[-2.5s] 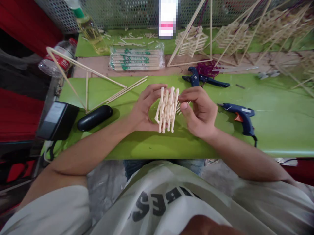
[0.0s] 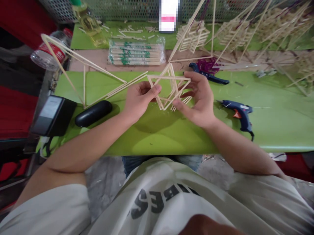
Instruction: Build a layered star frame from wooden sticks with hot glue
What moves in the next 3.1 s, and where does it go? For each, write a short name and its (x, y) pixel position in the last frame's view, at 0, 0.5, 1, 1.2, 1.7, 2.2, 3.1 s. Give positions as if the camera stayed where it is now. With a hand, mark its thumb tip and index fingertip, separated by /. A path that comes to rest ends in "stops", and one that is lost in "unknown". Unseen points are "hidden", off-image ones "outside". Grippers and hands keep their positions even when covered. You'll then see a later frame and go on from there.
left hand: (162, 83)/(159, 90) (157, 80)/(161, 88) (158, 80)/(159, 85) (158, 83)/(160, 86) (158, 85)/(160, 88) (158, 86)/(159, 89) (156, 88)/(159, 90)
right hand: (172, 106)/(183, 72) (170, 109)/(190, 62) (169, 113)/(191, 61) (168, 113)/(190, 62) (168, 113)/(188, 64) (167, 114)/(188, 66) (167, 113)/(187, 70)

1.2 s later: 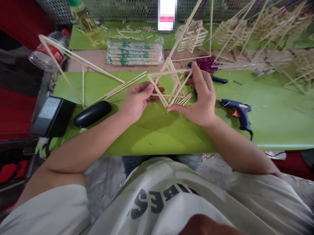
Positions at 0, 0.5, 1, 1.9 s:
right hand: (167, 113)/(188, 61) (166, 112)/(186, 63) (166, 113)/(186, 66) (166, 113)/(185, 69)

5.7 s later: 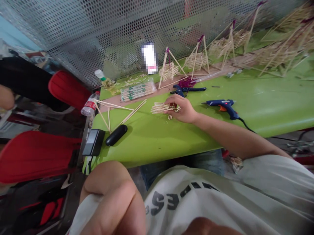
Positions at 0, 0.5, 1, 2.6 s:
right hand: (164, 112)/(164, 105) (164, 113)/(164, 105) (166, 109)/(166, 102) (161, 123)/(160, 116)

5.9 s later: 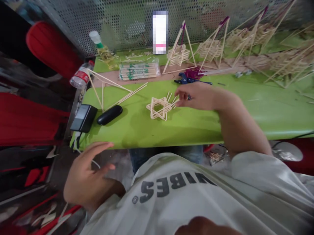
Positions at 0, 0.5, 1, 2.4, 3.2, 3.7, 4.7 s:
bunch of short wooden sticks: (173, 104) (173, 104) (175, 104) (178, 104) (163, 101) (159, 107) (151, 96)
right hand: (174, 103)/(176, 99) (180, 86)/(179, 88) (182, 101)/(177, 102) (182, 103)/(181, 104) (163, 105)/(163, 106) (159, 108)/(158, 110) (176, 92)/(184, 93)

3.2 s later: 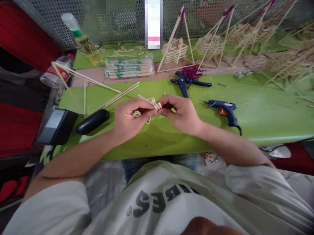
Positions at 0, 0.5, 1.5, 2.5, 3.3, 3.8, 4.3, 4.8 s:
bunch of short wooden sticks: (157, 106) (152, 114) (141, 100) (158, 117) (160, 120) (156, 114) (151, 111) (140, 107)
blue cutting pliers: (184, 82) (184, 82) (184, 82) (184, 82) (184, 82) (183, 83) (184, 60) (170, 105)
left hand: (159, 111)/(155, 110) (161, 118)/(158, 114) (152, 104)/(149, 100) (167, 123)/(162, 124) (167, 124)/(164, 127) (164, 118)/(163, 117) (160, 115)/(159, 114) (148, 110)/(150, 111)
right hand: (157, 111)/(158, 112) (153, 116)/(151, 117) (173, 94)/(181, 94) (160, 118)/(160, 121) (161, 117)/(164, 120) (180, 92)/(188, 94) (184, 85)/(185, 84) (167, 116)/(165, 113)

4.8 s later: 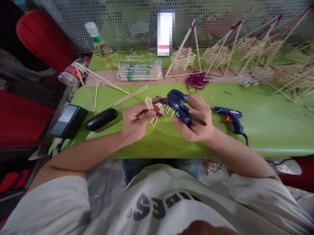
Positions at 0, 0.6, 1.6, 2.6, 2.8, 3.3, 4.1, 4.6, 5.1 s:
bunch of short wooden sticks: (150, 107) (156, 109) (158, 105) (159, 103) (159, 102) (157, 99) (157, 99) (157, 100) (162, 112)
blue cutting pliers: (179, 107) (182, 98) (170, 103) (170, 103) (170, 103) (166, 99) (167, 98) (166, 99) (172, 110)
left hand: (158, 110)/(158, 112) (164, 115)/(162, 115) (165, 112)/(164, 111) (167, 110)/(161, 112) (166, 109)/(161, 110) (163, 104)/(158, 107) (163, 104)/(160, 106) (163, 105)/(160, 106) (169, 120)/(170, 118)
right hand: (175, 118)/(173, 115) (172, 114)/(164, 103) (179, 111)/(173, 98) (177, 111)/(176, 102) (174, 108)/(177, 105) (165, 103)/(171, 101) (170, 103)/(172, 100) (169, 103)/(172, 100) (178, 109)/(178, 104)

